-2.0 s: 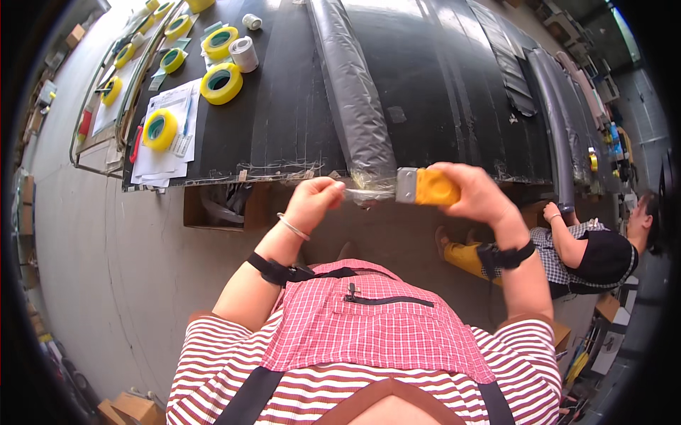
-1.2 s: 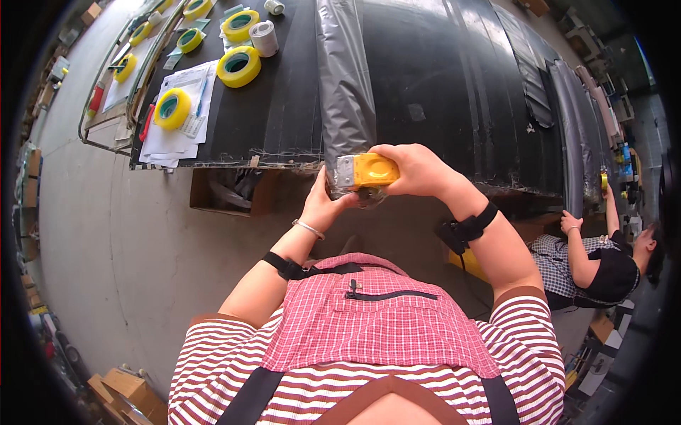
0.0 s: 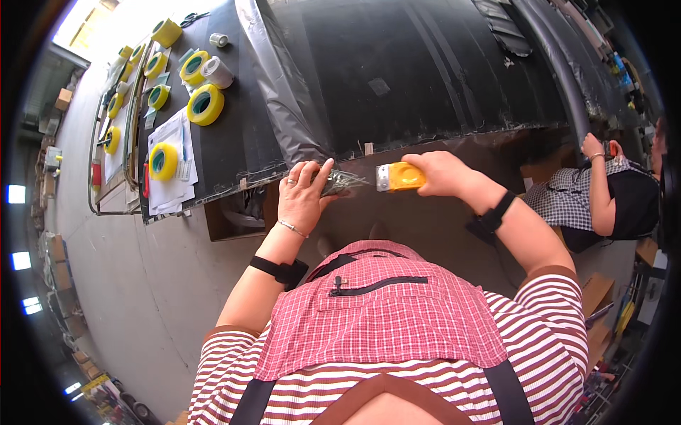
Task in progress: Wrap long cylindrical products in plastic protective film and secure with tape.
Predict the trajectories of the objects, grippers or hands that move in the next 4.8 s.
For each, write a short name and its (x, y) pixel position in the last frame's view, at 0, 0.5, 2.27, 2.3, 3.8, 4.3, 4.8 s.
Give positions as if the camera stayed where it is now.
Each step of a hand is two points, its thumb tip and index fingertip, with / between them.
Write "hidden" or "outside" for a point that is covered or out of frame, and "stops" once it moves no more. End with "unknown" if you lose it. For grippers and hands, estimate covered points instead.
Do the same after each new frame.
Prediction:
long roll wrapped in gray plastic film: (281, 83) (271, 85) (374, 27) stops
orange tape dispenser with yellow tape: (401, 176) (390, 189) (430, 129) (420, 130) (116, 157) stops
curled strip of white shipping labels: (217, 72) (217, 72) (217, 72) (217, 72) (217, 67) (237, 106) (355, 73)
left hand: (333, 200)/(331, 163) (308, 207)/(305, 179) (383, 130)/(395, 130) (380, 133)/(388, 131) (134, 124)/(140, 124) (231, 104)/(245, 60) (330, 77)/(332, 34)
right hand: (421, 188)/(407, 162) (402, 188)/(397, 181) (447, 124)/(434, 127) (434, 121)/(421, 124) (233, 63)/(235, 63) (252, 102)/(254, 97) (388, 54)/(362, 71)

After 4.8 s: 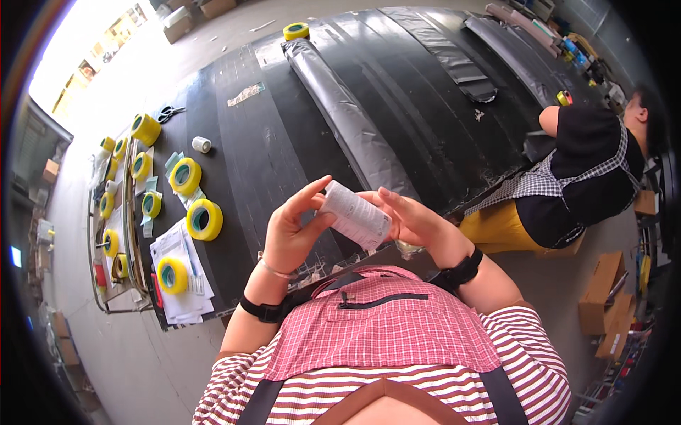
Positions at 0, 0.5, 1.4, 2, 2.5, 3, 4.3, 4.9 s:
long roll wrapped in gray plastic film: (347, 119) (347, 119) (347, 119) (347, 119) (347, 119) (347, 119) (367, 124) (390, 128)
curled strip of white shipping labels: (355, 216) (472, 223) (404, 266) (404, 204) (359, 204) (355, 211) (345, 229) (397, 240)
single white shipping label: hidden hidden hidden hidden (391, 107) (369, 115) (367, 128) (367, 128)
left hand: (333, 221)/(327, 178) (397, 235)/(382, 197) (381, 239)/(375, 228) (380, 220)/(372, 210) (335, 234)/(331, 227) (333, 240)/(328, 233) (318, 249)/(315, 242) (348, 241)/(346, 231)
right hand: (380, 188)/(355, 196) (431, 201)/(421, 166) (396, 232)/(394, 220) (394, 195)/(391, 196) (406, 92)/(403, 96) (376, 128)/(373, 122) (389, 228)/(402, 181) (409, 224)/(429, 187)

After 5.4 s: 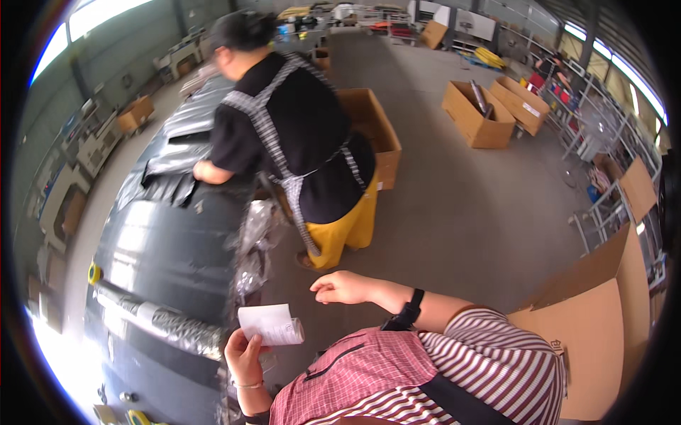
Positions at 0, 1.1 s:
curled strip of white shipping labels: (270, 325) (476, 131)
left hand: (257, 335)/(254, 329) (468, 124)/(466, 121)
right hand: (320, 299)/(314, 291) (479, 137)/(475, 139)

